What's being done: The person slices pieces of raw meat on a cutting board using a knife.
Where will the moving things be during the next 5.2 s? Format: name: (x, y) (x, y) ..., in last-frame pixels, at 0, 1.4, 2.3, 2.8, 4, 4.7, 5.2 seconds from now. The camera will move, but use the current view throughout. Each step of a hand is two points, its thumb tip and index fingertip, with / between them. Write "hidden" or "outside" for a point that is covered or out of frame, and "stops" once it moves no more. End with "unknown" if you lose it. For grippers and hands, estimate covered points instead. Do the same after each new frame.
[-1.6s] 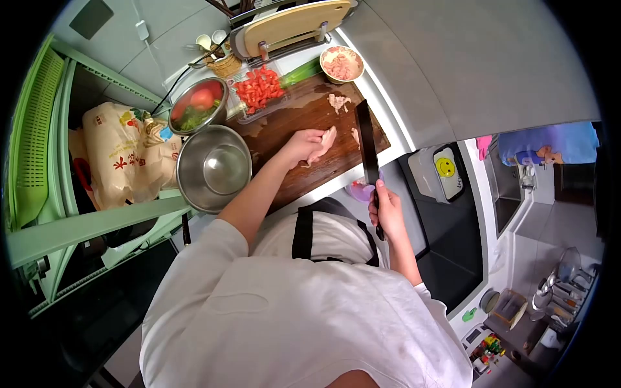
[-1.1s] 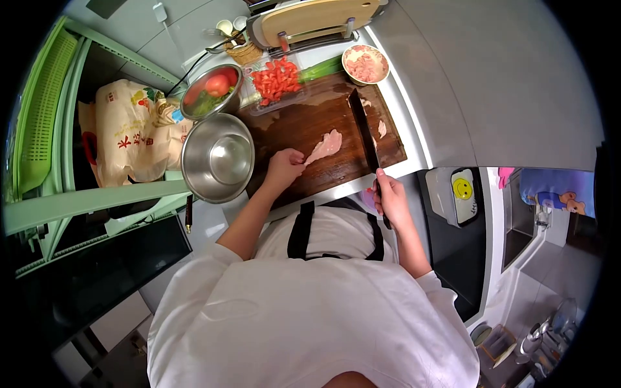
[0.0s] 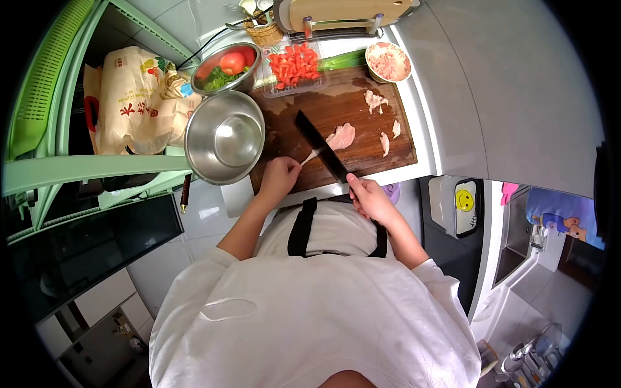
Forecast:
dark kitchen cleaver: (323, 147) (313, 145) (326, 163) (324, 172) (313, 187) (309, 189) (327, 160)
large piece of raw meat: (339, 139) (338, 138) (339, 137) (336, 140) (338, 140) (333, 124) (336, 117)
left hand: (299, 167)/(297, 167) (297, 172)/(298, 172) (320, 131)/(317, 125) (333, 130)/(333, 129) (334, 151)/(325, 144) (335, 129)/(327, 121) (339, 123)/(333, 114)
right hand: (350, 175)/(355, 198) (350, 154)/(369, 172) (348, 176)/(361, 186) (347, 185)/(361, 195) (335, 205)/(355, 210) (332, 207)/(353, 215) (349, 176)/(368, 183)

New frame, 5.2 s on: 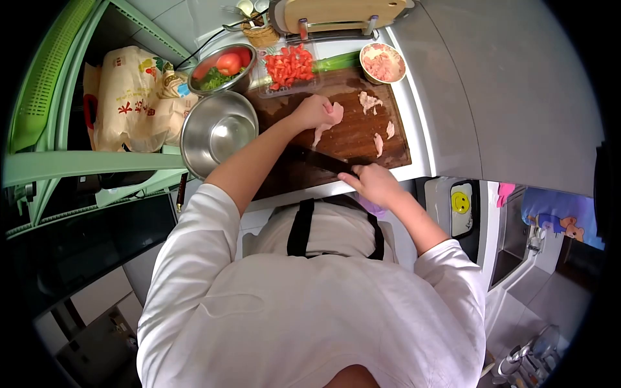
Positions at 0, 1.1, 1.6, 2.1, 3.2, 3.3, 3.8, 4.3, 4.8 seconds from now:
dark kitchen cleaver: (319, 160) (306, 179) (352, 162) (396, 134) (372, 130) (371, 131) (346, 88) (344, 91) (345, 103)
large piece of raw meat: (330, 117) (331, 107) (328, 105) (329, 116) (323, 144) (328, 150) (324, 141) stops
left hand: (333, 124)/(327, 114) (333, 112)/(327, 103) (323, 116)/(313, 108) (333, 105)/(335, 110) (326, 149)/(329, 143) (325, 147)/(326, 141) (325, 136)/(326, 138) (323, 143)/(323, 140) (324, 148)/(326, 138)
right hand: (341, 175)/(360, 183) (336, 195)/(353, 197) (387, 185)/(401, 194) (408, 178)/(402, 199) (364, 182)/(375, 193) (363, 182)/(375, 192) (336, 146)/(347, 147) (344, 140)/(352, 142) (358, 146)/(368, 153)

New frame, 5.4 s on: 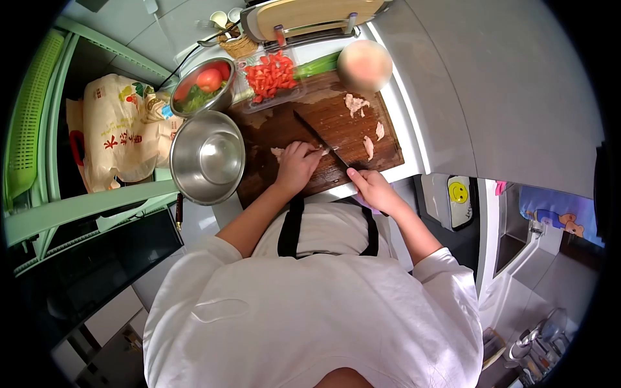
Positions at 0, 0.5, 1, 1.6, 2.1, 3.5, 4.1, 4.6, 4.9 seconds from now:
dark kitchen cleaver: (319, 139) (307, 132) (314, 141) (320, 145) (325, 147) (337, 141) (326, 137) (331, 133) (326, 139)
right hand: (348, 171)/(357, 191) (336, 163)/(348, 179) (342, 171)/(356, 185) (348, 176)/(361, 192) (352, 181)/(361, 200) (354, 178)/(354, 205) (337, 176)/(335, 202) (325, 173)/(313, 197) (317, 176)/(308, 195)

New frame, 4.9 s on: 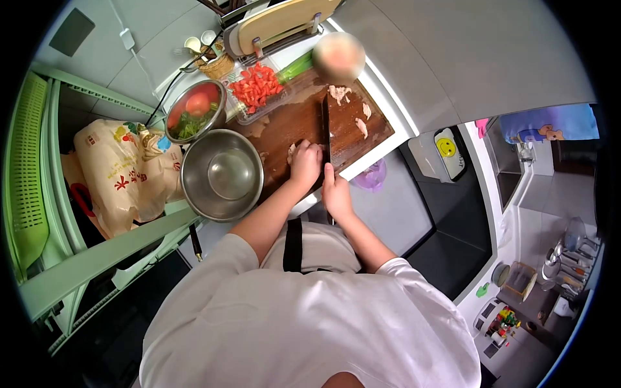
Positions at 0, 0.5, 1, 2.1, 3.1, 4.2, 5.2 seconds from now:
dark kitchen cleaver: (326, 128) (328, 115) (334, 101) (388, 92) (397, 103) (370, 110) (329, 136)
large piece of raw meat: (292, 151) (291, 153) (288, 153) (311, 160) (292, 129) (282, 136) (282, 136)
small strip of raw meat: (362, 127) (362, 127) (362, 127) (362, 127) (362, 127) (335, 150) (334, 151)
left hand: (319, 150)/(317, 152) (317, 153)/(314, 158) (320, 154)/(316, 154) (319, 115)/(320, 108) (298, 139)/(287, 132) (336, 152)/(331, 144) (333, 154)/(332, 150)
right hand: (328, 162)/(323, 183) (334, 143)/(331, 167) (356, 127)/(361, 152) (406, 128)/(403, 150) (415, 136)/(412, 158) (390, 145)/(390, 166) (360, 154)/(371, 176)

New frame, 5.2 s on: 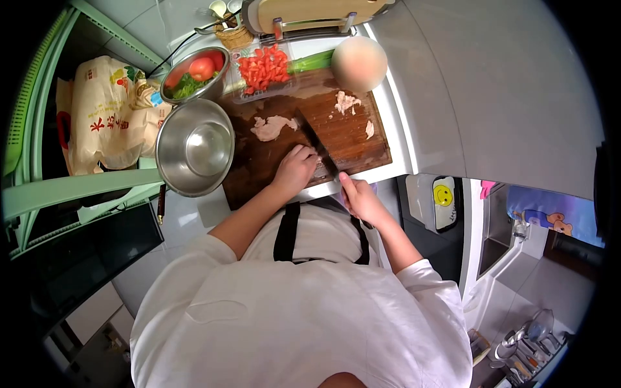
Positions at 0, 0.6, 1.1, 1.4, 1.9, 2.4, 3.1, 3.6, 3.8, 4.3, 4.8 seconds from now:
dark kitchen cleaver: (316, 143) (326, 135) (315, 149) (316, 149) (332, 133) (319, 140) (325, 136) (321, 140) (319, 136) (324, 131) (316, 134)
right hand: (342, 173)/(347, 200) (346, 173)/(347, 198) (339, 182)/(345, 208) (336, 187)/(339, 205) (351, 170)/(349, 199) (340, 173)/(344, 199) (346, 172)/(346, 201) (343, 173)/(346, 199) (338, 169)/(341, 199) (344, 166)/(345, 196) (334, 168)/(338, 199)

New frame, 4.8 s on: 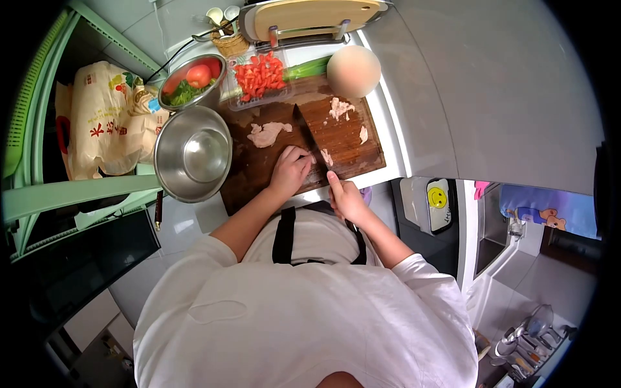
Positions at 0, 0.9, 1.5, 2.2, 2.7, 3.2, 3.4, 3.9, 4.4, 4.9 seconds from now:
dark kitchen cleaver: (311, 140) (307, 143) (315, 132) (318, 130) (301, 145) (312, 138) (338, 134) (357, 135) (363, 137) (370, 138)
small strip of raw meat: (313, 159) (311, 160) (307, 159) (305, 162) (303, 163) (306, 160) (308, 160) (328, 162) (326, 172) (318, 134)
left hand: (309, 163)/(311, 159) (307, 162)/(308, 159) (304, 164)/(304, 159) (303, 167)/(303, 162) (302, 166)/(301, 164) (303, 163)/(301, 160) (304, 165)/(304, 160) (325, 176)/(337, 150) (324, 177)/(327, 172) (324, 138)/(324, 135)
right hand: (329, 173)/(334, 203) (327, 174)/(331, 199) (331, 167)/(332, 194) (332, 164)/(329, 194) (318, 177)/(322, 201) (330, 177)/(328, 203) (350, 173)/(345, 199) (368, 174)/(359, 199) (370, 177)/(359, 202) (375, 177)/(364, 202)

